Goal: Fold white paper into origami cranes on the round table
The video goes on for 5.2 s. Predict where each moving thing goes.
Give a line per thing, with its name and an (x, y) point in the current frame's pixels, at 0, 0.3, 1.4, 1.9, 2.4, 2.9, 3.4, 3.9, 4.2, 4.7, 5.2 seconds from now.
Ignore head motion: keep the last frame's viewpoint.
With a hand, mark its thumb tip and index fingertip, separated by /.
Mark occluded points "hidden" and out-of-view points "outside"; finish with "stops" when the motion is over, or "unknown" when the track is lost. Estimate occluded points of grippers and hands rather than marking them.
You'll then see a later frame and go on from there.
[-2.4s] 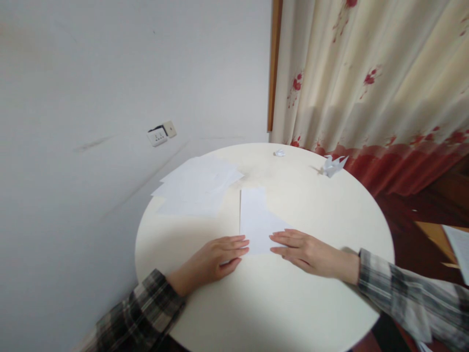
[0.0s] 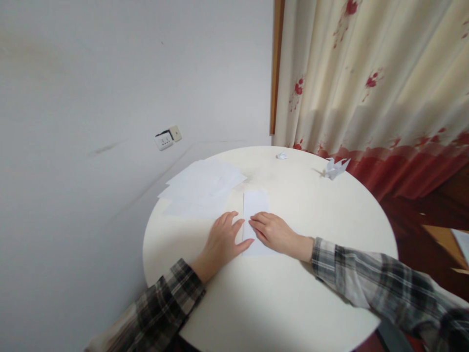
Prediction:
left hand: (249, 238)/(246, 223) (248, 243)/(245, 230) (240, 253)/(243, 248) (236, 258)/(243, 254) (235, 262)/(243, 259) (234, 264)/(242, 262) (238, 245)/(245, 235) (241, 228)/(244, 221) (243, 223)/(245, 217) (243, 218)/(244, 212) (245, 210)/(245, 206)

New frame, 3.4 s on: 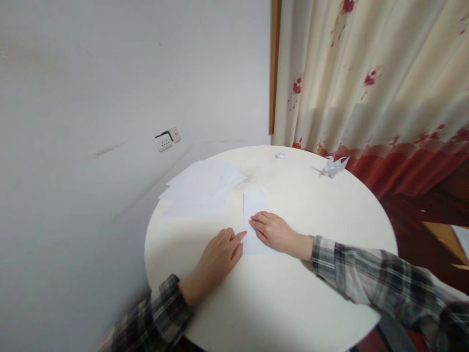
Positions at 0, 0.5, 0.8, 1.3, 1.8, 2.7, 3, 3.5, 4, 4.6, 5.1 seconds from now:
left hand: (239, 245)/(246, 234) (242, 228)/(245, 221) (243, 223)/(245, 217) (243, 217)/(244, 212) (245, 210)/(245, 206) (244, 209)/(245, 207) (243, 220)/(244, 217) (241, 236)/(244, 229) (238, 248)/(244, 241) (234, 269)/(244, 257) (252, 259)/(254, 231)
right hand: (256, 230)/(249, 225) (256, 230)/(249, 225) (255, 230)/(249, 226) (255, 231)/(249, 226) (256, 231)/(249, 226) (256, 232)/(250, 227) (256, 231)/(249, 226) (256, 231)/(249, 225) (256, 230)/(249, 225) (256, 230)/(249, 225) (259, 221)/(251, 215)

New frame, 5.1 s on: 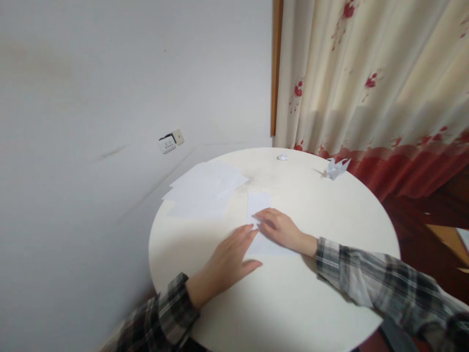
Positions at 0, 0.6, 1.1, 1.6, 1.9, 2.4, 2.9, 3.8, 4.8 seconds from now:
folded white paper sheet: (262, 229) (260, 223) (257, 217) (268, 225) (274, 225) (262, 216) (260, 217) (254, 217) (265, 213)
left hand: (257, 260)/(259, 232) (251, 233)/(256, 231) (224, 198)/(228, 202) (243, 202)/(244, 206) (255, 214)/(251, 211) (239, 209)/(239, 210) (243, 210)/(234, 216) (241, 207)/(239, 202) (256, 240)/(259, 239)
right hand: (263, 223)/(255, 217) (281, 228)/(271, 223) (282, 217)/(278, 209) (287, 200)/(287, 198) (290, 200)/(296, 197) (292, 195)/(296, 190) (291, 196)/(300, 201) (285, 205)/(283, 198) (297, 203)/(291, 203)

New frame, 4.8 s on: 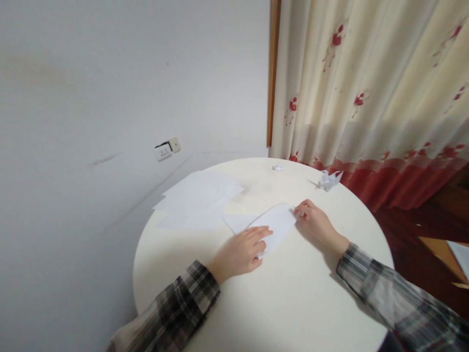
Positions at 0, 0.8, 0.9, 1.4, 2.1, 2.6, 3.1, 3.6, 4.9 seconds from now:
folded white paper sheet: (268, 224) (272, 248) (272, 249) (271, 248) (270, 246) (270, 248) (271, 248) (271, 248) (272, 239)
left hand: (260, 254)/(263, 253) (287, 248)/(290, 239) (287, 243)/(289, 234) (287, 242)/(289, 239) (286, 260)/(291, 256) (287, 278)/(293, 268) (288, 288)/(295, 278) (288, 300)/(296, 286) (277, 270)/(286, 258)
right hand: (301, 214)/(295, 214) (285, 224)/(279, 216) (285, 225)/(280, 216) (288, 222)/(280, 216) (288, 223)/(280, 217) (288, 222)/(281, 216) (289, 221)/(281, 215) (289, 220)/(282, 215) (288, 258)/(291, 248)

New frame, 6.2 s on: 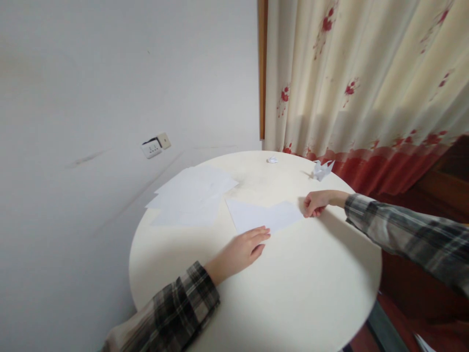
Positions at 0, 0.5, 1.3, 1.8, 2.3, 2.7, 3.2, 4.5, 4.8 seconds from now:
right hand: (306, 219)/(310, 214) (294, 207)/(301, 205) (282, 213)/(283, 214) (282, 213)/(283, 213) (282, 213)/(283, 214) (278, 217)/(283, 216) (281, 240)/(285, 227) (292, 233)/(296, 221) (300, 229)/(304, 219)

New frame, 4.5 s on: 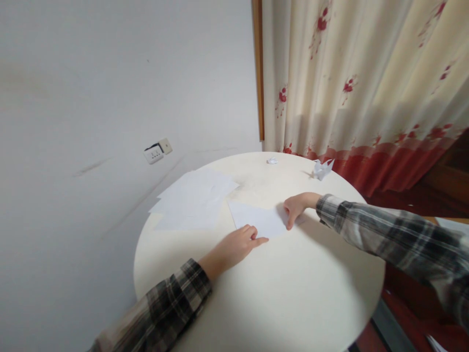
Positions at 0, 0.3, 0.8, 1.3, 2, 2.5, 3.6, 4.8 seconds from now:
folded white paper sheet: (265, 222) (264, 222) (261, 223) (261, 224) (261, 224) (262, 226) (253, 225) (268, 239)
left hand: (257, 244)/(268, 241) (251, 249)/(259, 244) (237, 257)/(246, 251) (232, 260)/(239, 255) (230, 227)/(237, 216) (239, 237)/(245, 228) (256, 211)/(249, 199) (261, 209)/(264, 201)
right hand: (289, 231)/(293, 220) (297, 227)/(301, 217) (304, 225)/(307, 215) (305, 224)/(308, 214) (277, 205)/(276, 200) (263, 211)/(266, 209) (272, 204)/(272, 203) (275, 195)/(278, 198)

